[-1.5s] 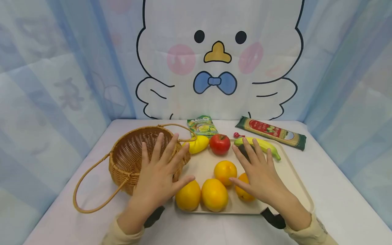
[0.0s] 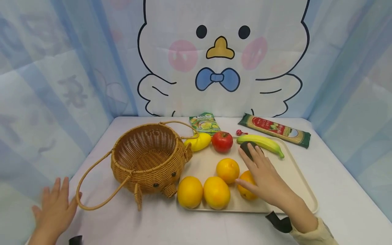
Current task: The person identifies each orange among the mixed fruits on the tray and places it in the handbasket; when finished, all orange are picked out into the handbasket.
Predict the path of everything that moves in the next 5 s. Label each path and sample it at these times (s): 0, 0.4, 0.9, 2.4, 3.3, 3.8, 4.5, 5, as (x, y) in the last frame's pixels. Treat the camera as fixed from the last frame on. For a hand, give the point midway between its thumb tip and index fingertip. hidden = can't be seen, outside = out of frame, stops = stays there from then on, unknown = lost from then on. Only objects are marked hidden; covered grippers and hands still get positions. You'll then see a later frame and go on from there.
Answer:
orange: (249, 186) (249, 186) (249, 186) (251, 181) (244, 159) (226, 150) (205, 143) (187, 139)
left hand: (77, 181) (108, 174) (121, 161) unknown
right hand: (237, 164) (240, 170) (249, 177) (248, 177) (241, 157) (224, 149) (203, 142) (186, 137)

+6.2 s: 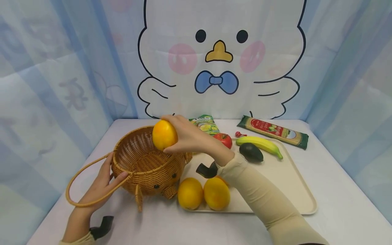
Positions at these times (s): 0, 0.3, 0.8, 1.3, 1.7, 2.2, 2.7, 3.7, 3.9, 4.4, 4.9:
orange: (165, 135) (162, 136) (156, 135) (150, 134) (145, 133) (138, 131) (136, 131) (136, 138) (137, 140) (140, 143) (141, 146)
right hand: (164, 134) (161, 134) (155, 133) (149, 132) (145, 132) (138, 130) (136, 130) (137, 137) (138, 139) (141, 142) (140, 145)

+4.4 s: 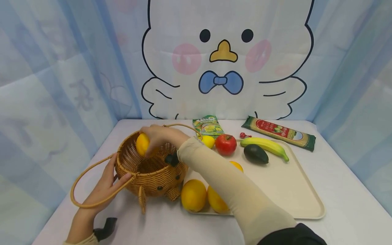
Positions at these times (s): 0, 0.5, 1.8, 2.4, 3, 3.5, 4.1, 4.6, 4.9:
orange: (144, 144) (145, 146) (151, 152) (153, 154) (155, 155) stops
right hand: (144, 143) (144, 146) (150, 149) (153, 150) (154, 150) (157, 149) stops

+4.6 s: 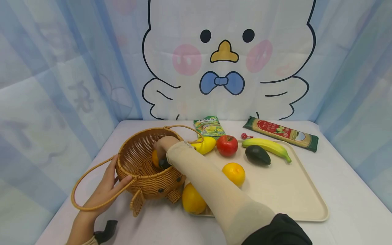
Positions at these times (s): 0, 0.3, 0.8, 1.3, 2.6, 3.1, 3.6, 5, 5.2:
orange: (157, 158) (157, 158) hidden hidden (166, 158) stops
right hand: (159, 153) (159, 153) (158, 154) (156, 154) (152, 149) (148, 147) (154, 142) (205, 125) (213, 123)

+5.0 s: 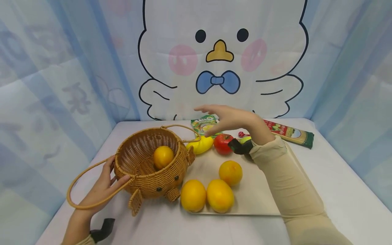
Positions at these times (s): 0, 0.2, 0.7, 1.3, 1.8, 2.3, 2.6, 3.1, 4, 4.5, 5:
right hand: (201, 123) (209, 121) (219, 118) (229, 118) (232, 123) (236, 129) (238, 131) (236, 140) (233, 146) (233, 150) (233, 157)

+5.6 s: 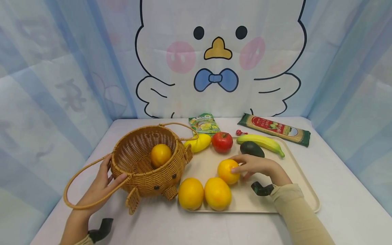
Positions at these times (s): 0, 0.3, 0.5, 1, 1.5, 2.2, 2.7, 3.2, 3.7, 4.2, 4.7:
orange: (228, 171) (229, 171) (229, 172) (228, 171) (223, 162) (222, 160) (222, 160) (224, 160) (227, 153) (229, 150) (229, 149)
right hand: (229, 165) (229, 164) (228, 165) (228, 168) (224, 155) (222, 159) (222, 160) (224, 159) (226, 153) (229, 149) (229, 147)

